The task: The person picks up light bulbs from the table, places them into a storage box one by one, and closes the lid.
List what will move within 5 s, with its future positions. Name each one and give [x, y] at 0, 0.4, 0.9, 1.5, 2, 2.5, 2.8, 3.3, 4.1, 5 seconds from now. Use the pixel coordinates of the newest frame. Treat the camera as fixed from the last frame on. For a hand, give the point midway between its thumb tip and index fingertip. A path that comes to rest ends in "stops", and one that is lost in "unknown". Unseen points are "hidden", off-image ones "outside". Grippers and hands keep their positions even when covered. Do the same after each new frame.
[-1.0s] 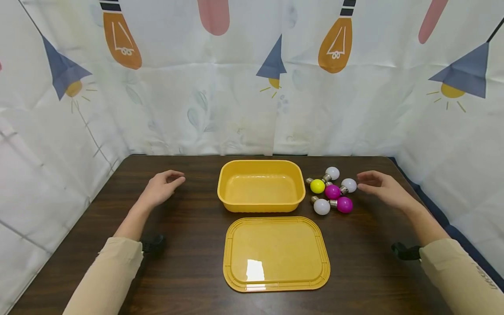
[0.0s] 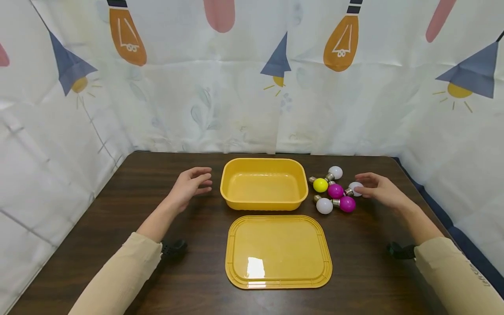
white light bulb: [354, 189] [354, 189] [354, 189] [353, 190] [355, 190] [355, 191] [354, 190] [357, 185] [359, 180] [355, 176]
left hand: [201, 172] [208, 174] [212, 175] [214, 179] stops

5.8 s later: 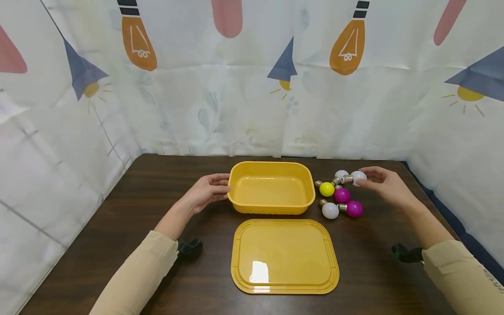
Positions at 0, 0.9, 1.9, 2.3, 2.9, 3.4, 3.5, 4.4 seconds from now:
white light bulb: [358, 178] [353, 178] [336, 176] [328, 175] [317, 177] [311, 175] [310, 175] [300, 176]
right hand: [352, 177] [347, 176] [330, 176] [323, 174] [312, 176] [305, 175] [304, 175] [293, 176]

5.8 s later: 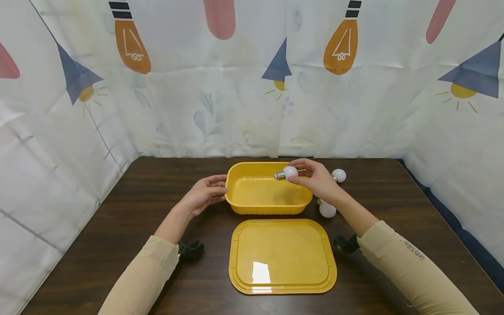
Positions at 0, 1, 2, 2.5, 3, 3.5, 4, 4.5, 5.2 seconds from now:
white light bulb: [288, 173] [283, 175] [273, 176] [268, 176] [264, 177] [258, 177] [253, 175] [249, 177] [250, 181]
right hand: [281, 173] [275, 175] [265, 176] [260, 176] [256, 177] [251, 176] [244, 174] [240, 177] [240, 182]

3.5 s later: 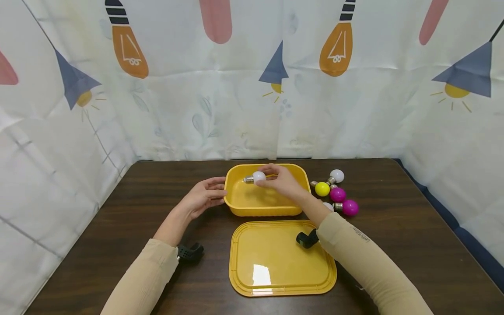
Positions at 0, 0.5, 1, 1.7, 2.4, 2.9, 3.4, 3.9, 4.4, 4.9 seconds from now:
white light bulb: [257, 179] [252, 177] [247, 179] stops
right hand: [249, 178] [243, 176] [238, 179] [239, 184] [239, 185] [246, 186] [266, 177] [289, 173] [310, 168] [327, 166]

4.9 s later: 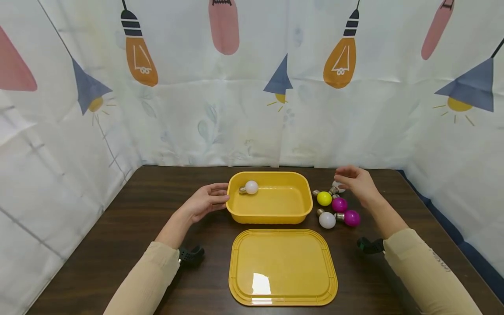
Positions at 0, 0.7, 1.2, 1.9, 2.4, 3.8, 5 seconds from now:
white light bulb: [338, 186] [338, 186] [338, 186] [337, 186] [337, 186] [338, 179] [330, 175]
right hand: [329, 174] [341, 178] [336, 179] [331, 182] [331, 183] [334, 176] [328, 172]

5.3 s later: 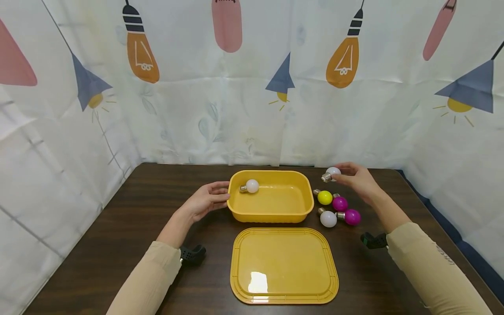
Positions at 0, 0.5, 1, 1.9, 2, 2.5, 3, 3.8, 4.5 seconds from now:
white light bulb: [332, 174] [328, 173] [323, 174] [316, 176] [315, 175] [309, 177] [304, 177] [293, 181] [284, 185]
right hand: [328, 171] [323, 171] [319, 172] [311, 174] [310, 173] [304, 175] [299, 176] [288, 179] [278, 184]

